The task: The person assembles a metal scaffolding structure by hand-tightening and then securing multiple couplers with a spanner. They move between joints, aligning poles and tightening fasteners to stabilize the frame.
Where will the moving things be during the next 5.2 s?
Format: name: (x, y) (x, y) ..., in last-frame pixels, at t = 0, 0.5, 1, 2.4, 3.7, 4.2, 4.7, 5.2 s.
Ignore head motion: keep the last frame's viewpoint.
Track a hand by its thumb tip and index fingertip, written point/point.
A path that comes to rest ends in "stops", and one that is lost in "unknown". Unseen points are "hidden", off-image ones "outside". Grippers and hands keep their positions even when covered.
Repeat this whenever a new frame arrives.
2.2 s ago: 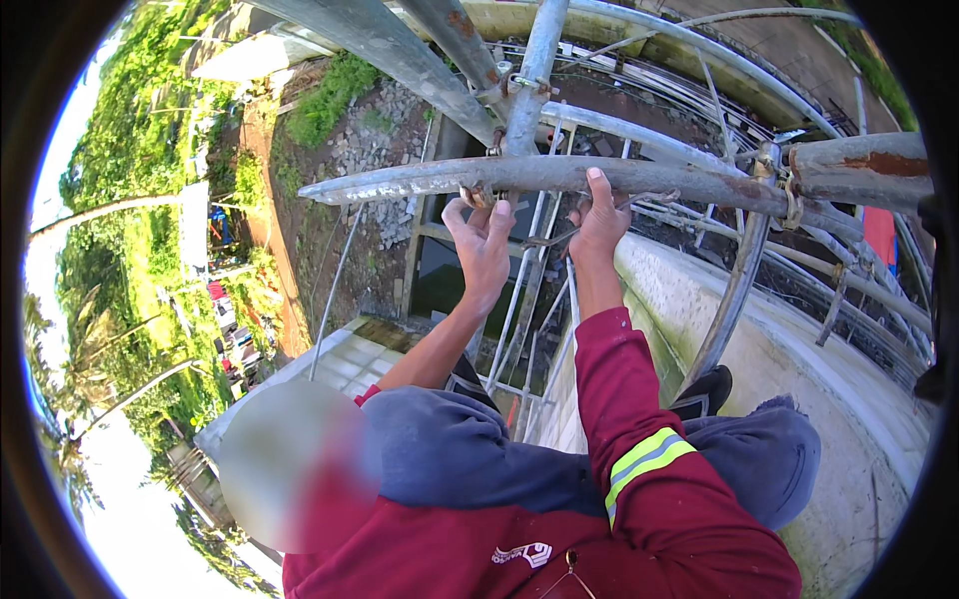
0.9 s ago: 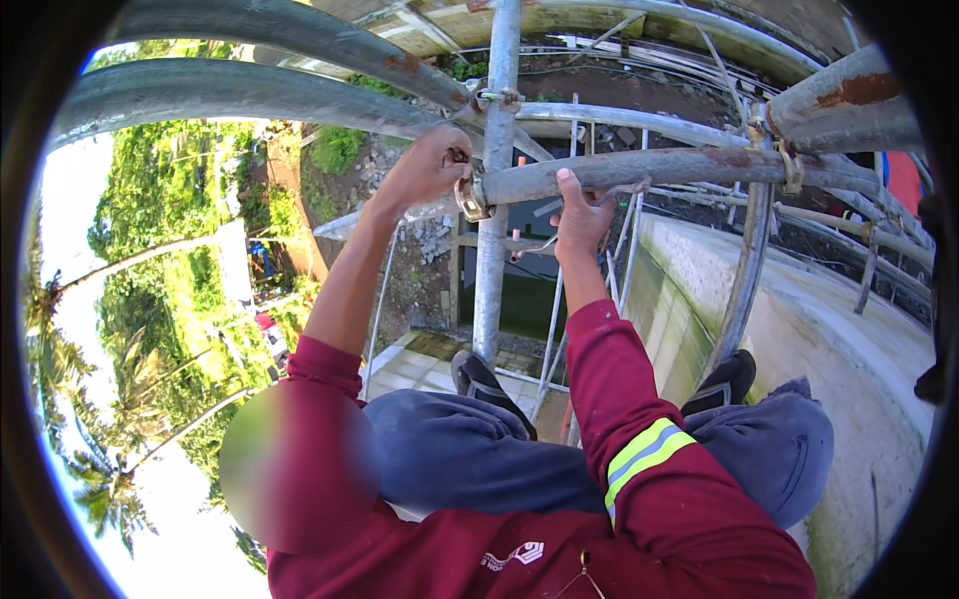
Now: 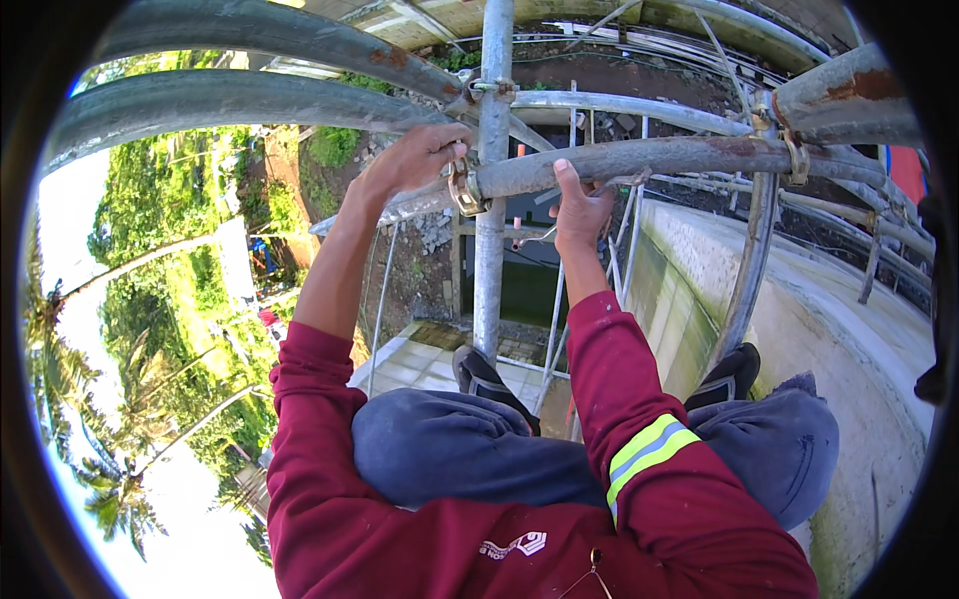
grey steel scaffold pole with rust patches: (622, 159) (622, 158) (621, 156) (624, 158) (606, 164) (601, 141) (588, 135) (595, 141)
brass-coloured scaffold coupler: (465, 186) (467, 189) (466, 186) (471, 188) (478, 187) (473, 155) (471, 152) hidden
metal spanner: (539, 237) (541, 237) (541, 237) (543, 237) (521, 270) (526, 228) (522, 221) (523, 221)
left hand: (466, 150)/(466, 142) (465, 137)/(454, 138) (460, 147)/(455, 141) (465, 141)/(455, 139) (461, 213)/(442, 171) (447, 177)/(417, 146) (467, 152)/(450, 126) (491, 147)/(483, 117)
right hand: (559, 161)/(576, 160) (558, 161)/(576, 158) (555, 161)/(576, 155) (553, 161)/(572, 156) (498, 199)/(504, 198) (499, 169)/(512, 157) (527, 141)/(517, 147) (532, 132)/(511, 139)

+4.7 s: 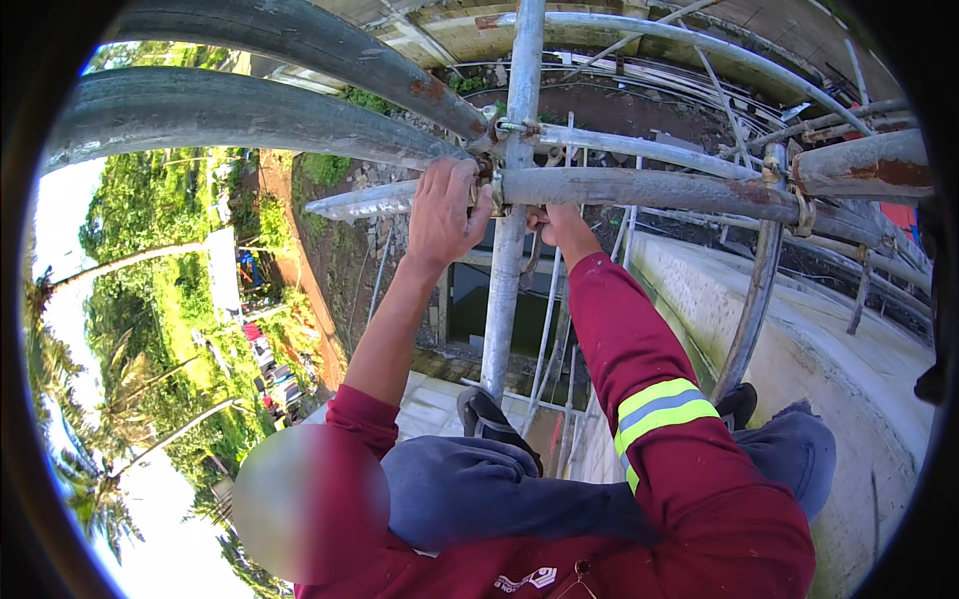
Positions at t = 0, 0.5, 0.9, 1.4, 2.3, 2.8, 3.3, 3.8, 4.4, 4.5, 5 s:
grey steel scaffold pole with rust patches: (614, 186) (619, 191) (640, 204) (627, 202) (630, 204) (631, 206) (629, 195) (611, 197) (619, 201) stops
brass-coloured scaffold coupler: (490, 190) hidden hidden hidden hidden hidden (491, 177) (494, 191) (497, 177) (502, 173) (507, 176)
metal spanner: (532, 261) (534, 261) hidden hidden (500, 279) (517, 272) (537, 264) (536, 262) (556, 193) (539, 199) (527, 285)
left hand: (493, 193)/(479, 164) (517, 190)/(511, 158) (490, 185)/(483, 158) (485, 189)/(480, 165) (490, 188)/(483, 164) (492, 189)/(486, 164) (519, 189)/(512, 165) (521, 195)/(511, 172) stops
right hand: (542, 181)/(532, 186) (548, 172)/(527, 178) (512, 187)/(495, 188) (505, 196)/(489, 194) (504, 196)/(492, 192) (502, 200)/(490, 198) (528, 180)/(518, 180) (526, 186)/(517, 185) (545, 207)/(546, 202) (536, 217)/(536, 204) (513, 245)/(507, 244)

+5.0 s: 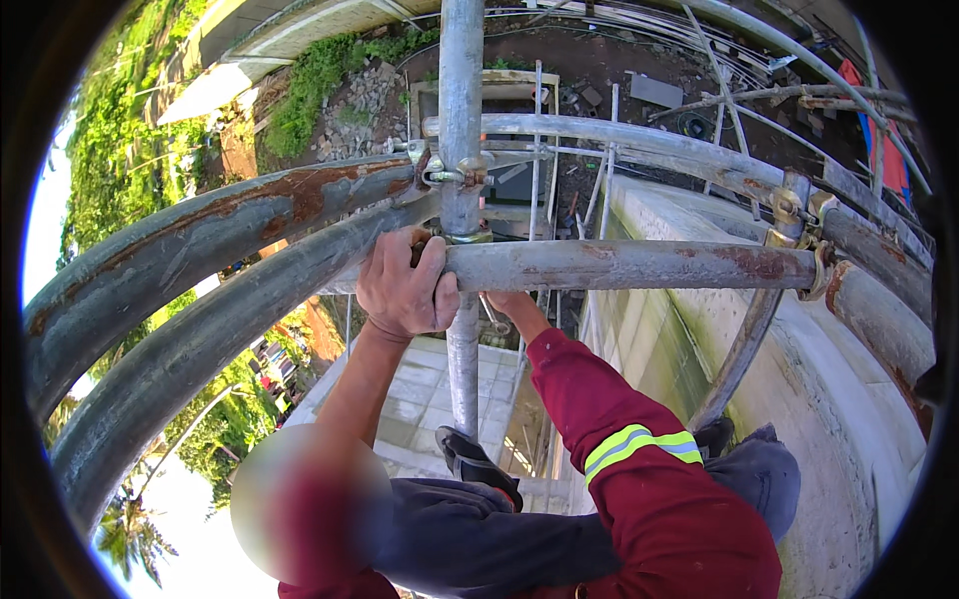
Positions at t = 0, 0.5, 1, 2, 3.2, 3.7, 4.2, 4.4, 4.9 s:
metal spanner: (489, 308) (503, 317) (505, 318) (509, 319) hidden hidden (503, 305) (492, 311) (516, 305)
right hand: (468, 265)/(462, 265) (470, 261)/(464, 256) (511, 250)/(494, 238) (471, 285)/(469, 287) (451, 277)/(446, 258) (487, 267)/(490, 264) (472, 259)/(466, 260) (467, 245)/(462, 241) (459, 236)/(454, 230)

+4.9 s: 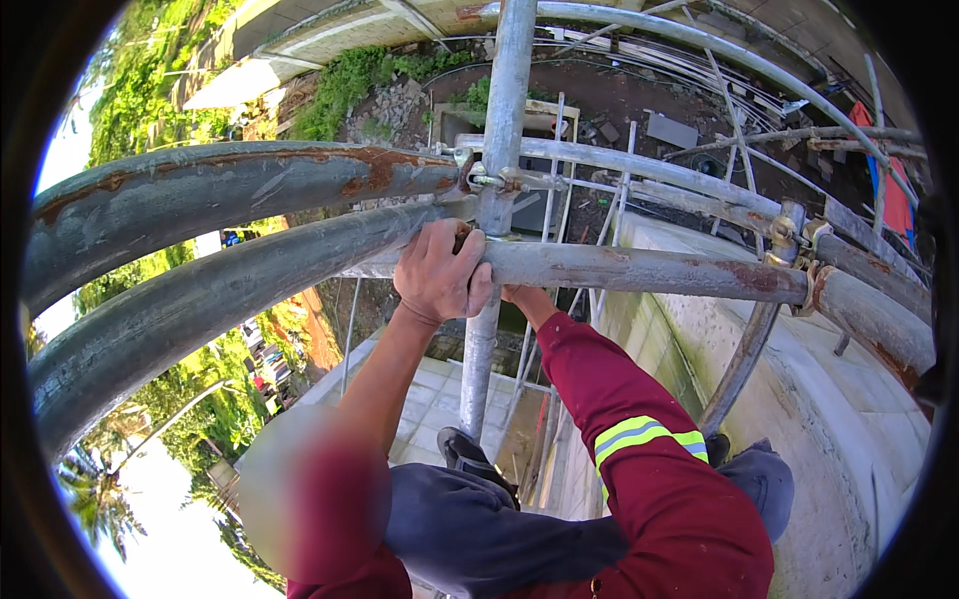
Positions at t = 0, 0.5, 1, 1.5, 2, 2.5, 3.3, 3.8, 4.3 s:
grey steel scaffold pole with rust patches: (602, 267) (593, 268) (602, 265) (599, 266) (587, 264) (571, 265) (596, 266) stops
metal spanner: (531, 315) (556, 311) (537, 303) (518, 296) (510, 335) (571, 286) (507, 319) (503, 332) (503, 327)
right hand: (483, 245)/(478, 240) (516, 260)/(505, 260) (557, 256)/(549, 248) (506, 289)/(504, 291) (480, 299)/(476, 279) (546, 269)/(544, 271) (493, 290)/(488, 286) (478, 295)/(473, 271) (491, 294)/(485, 285)

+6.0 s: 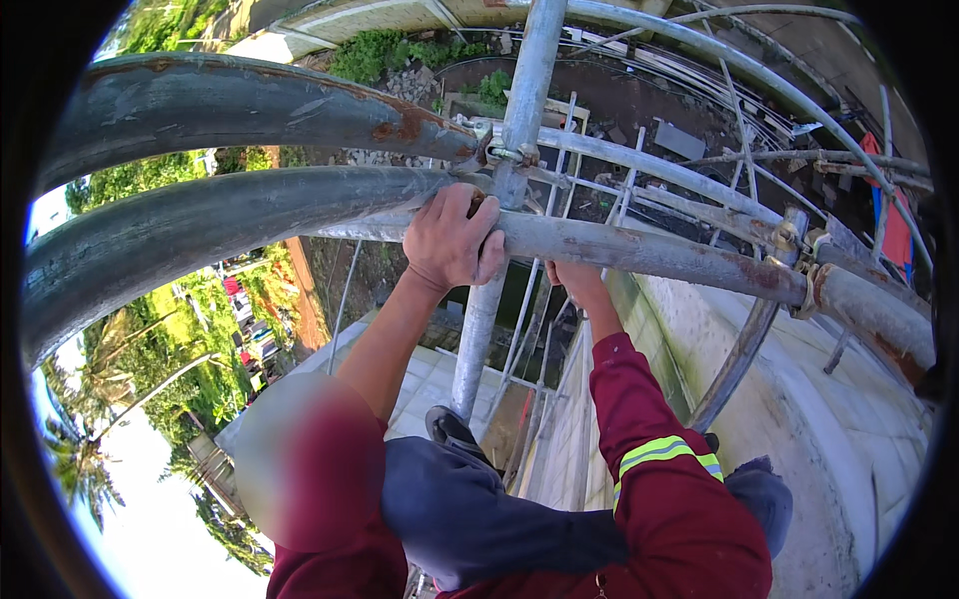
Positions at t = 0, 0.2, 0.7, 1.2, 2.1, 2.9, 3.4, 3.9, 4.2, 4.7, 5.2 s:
metal spanner: (575, 302) (527, 292) (508, 293) (525, 269) hidden hidden hidden hidden hidden hidden hidden
left hand: (501, 231)/(492, 204) (499, 229)/(491, 202) (501, 226)/(492, 200) (498, 228)/(487, 199) (502, 229)/(490, 202) (492, 238)/(474, 211) (492, 235)/(475, 210) (490, 239)/(473, 211) (494, 234)/(478, 207) stops
right hand: (545, 243)/(543, 246) (509, 259)/(505, 263) (499, 262)/(495, 256) (508, 256)/(504, 255) (529, 275)/(525, 264) (495, 274)/(494, 255) (489, 270)/(490, 261) (497, 276)/(492, 266) (479, 279)/(477, 277) (542, 258)/(544, 254) (517, 266)/(522, 268)

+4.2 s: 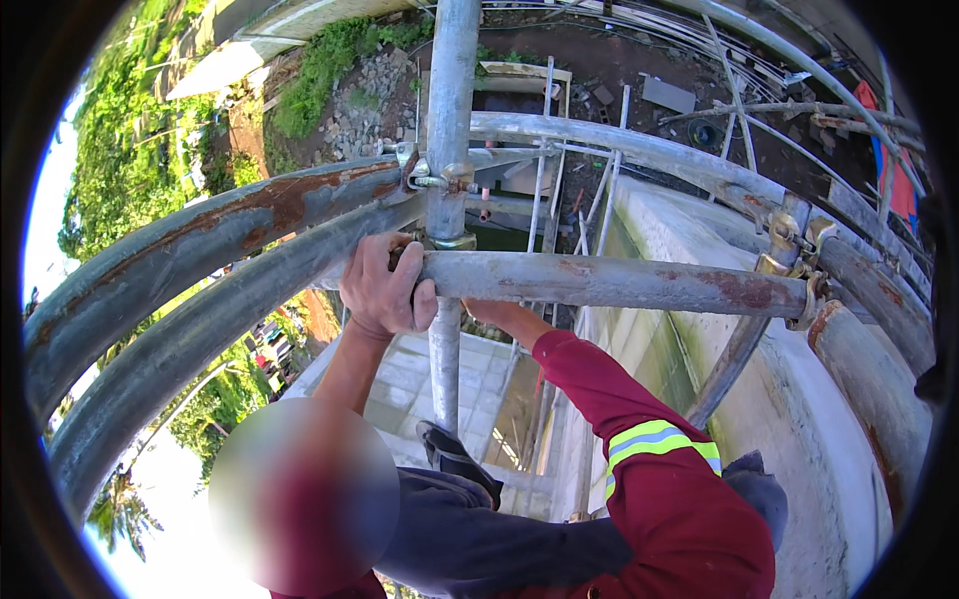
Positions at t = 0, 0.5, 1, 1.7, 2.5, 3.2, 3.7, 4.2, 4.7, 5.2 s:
right hand: (454, 291)/(453, 287) (516, 263)/(518, 258) (493, 272)/(499, 272) (457, 276)/(449, 265) (506, 265)/(508, 261) (445, 290)/(439, 267) (478, 290)/(477, 280) (489, 263)/(485, 252) (436, 287)/(429, 259) (432, 291)/(428, 267)

